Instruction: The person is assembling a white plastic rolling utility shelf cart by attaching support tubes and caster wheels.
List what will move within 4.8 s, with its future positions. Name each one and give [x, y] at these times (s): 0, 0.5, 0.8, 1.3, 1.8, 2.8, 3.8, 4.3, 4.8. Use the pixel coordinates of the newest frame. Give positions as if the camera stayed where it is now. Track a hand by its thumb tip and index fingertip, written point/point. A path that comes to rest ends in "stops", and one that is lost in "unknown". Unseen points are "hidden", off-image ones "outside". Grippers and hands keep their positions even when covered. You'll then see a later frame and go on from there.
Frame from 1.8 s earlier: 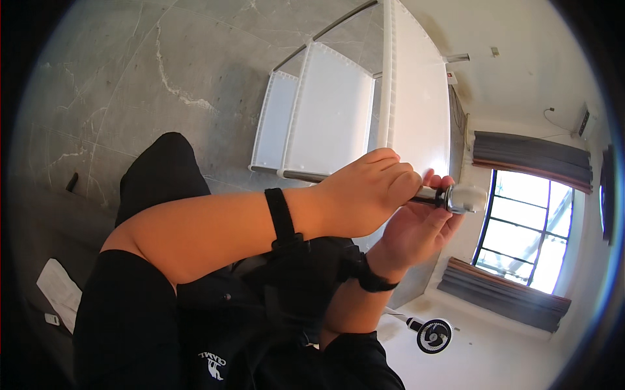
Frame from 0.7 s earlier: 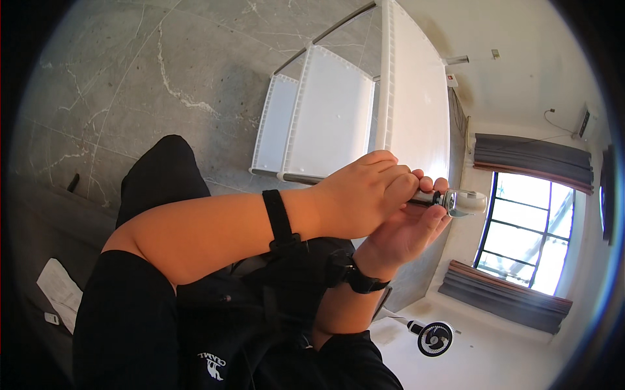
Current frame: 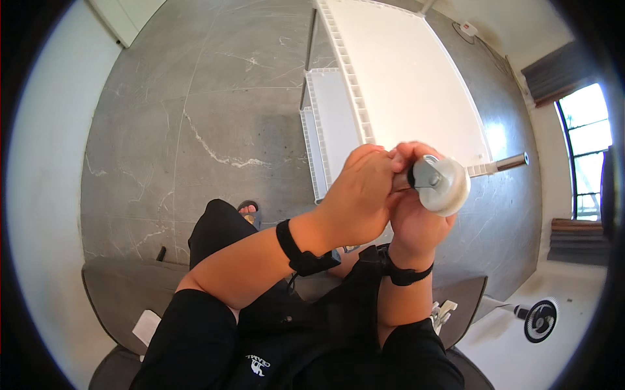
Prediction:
white caster wheel with metal bracket: [440, 184] [436, 174] [436, 176] [425, 154] [415, 174] [422, 155] [428, 185] [420, 154] [404, 169]
left hand: [400, 193]/[408, 163] [389, 187]/[391, 152] [389, 195]/[394, 155] [389, 194]/[393, 157] [388, 199]/[393, 167] [394, 187]/[391, 133] [390, 186]/[395, 151] [387, 190]/[392, 153] [400, 189]/[404, 154]
right hand: [439, 174]/[427, 133] [427, 185]/[407, 142] [401, 189]/[414, 139] [408, 196]/[427, 145] [396, 192]/[425, 139] [394, 198]/[408, 148] [408, 189]/[407, 154] [418, 192]/[409, 149] [418, 187]/[409, 146]

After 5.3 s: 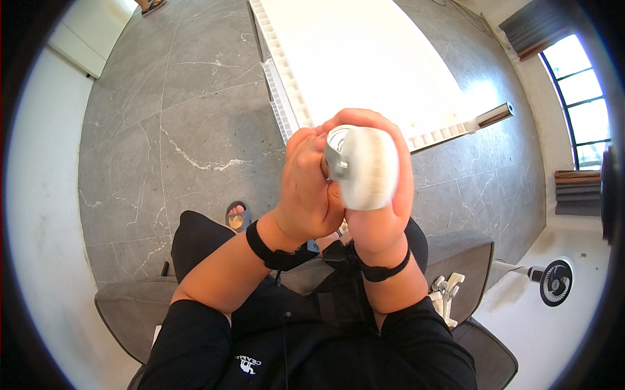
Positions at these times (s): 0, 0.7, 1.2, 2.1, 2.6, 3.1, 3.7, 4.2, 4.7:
white caster wheel with metal bracket: [362, 166] [374, 162] [378, 139] [338, 147] [375, 162] [383, 137] [361, 117] [355, 144] [368, 153]
left hand: [353, 179]/[352, 140] [359, 177]/[339, 139] [338, 180]/[324, 141] [354, 171]/[360, 141] [344, 182]/[340, 146] [348, 167]/[346, 134] [352, 173]/[342, 122] [348, 174]/[349, 136] [345, 179]/[343, 140]
right hand: [348, 170]/[339, 125] [321, 170]/[338, 137] [319, 176]/[365, 108] [352, 174]/[358, 122] [339, 172]/[370, 84] [346, 189]/[367, 93] [368, 166]/[391, 112] [371, 177]/[342, 96] [341, 167]/[364, 112]

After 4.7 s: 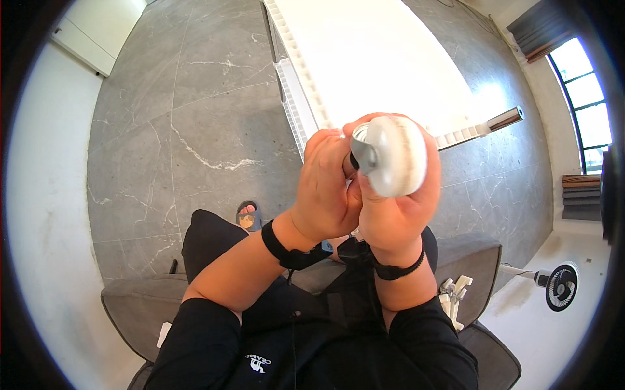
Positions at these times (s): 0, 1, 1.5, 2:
white caster wheel with metal bracket: [389, 155] [398, 127] [482, 142] [498, 233]
left hand: [361, 180]/[360, 141] [353, 165]/[354, 138] [361, 172]/[357, 149] [348, 158]/[340, 133]
right hand: [361, 168]/[385, 114] [407, 161]/[351, 107] [470, 175]/[450, 110] [495, 233]/[492, 226]

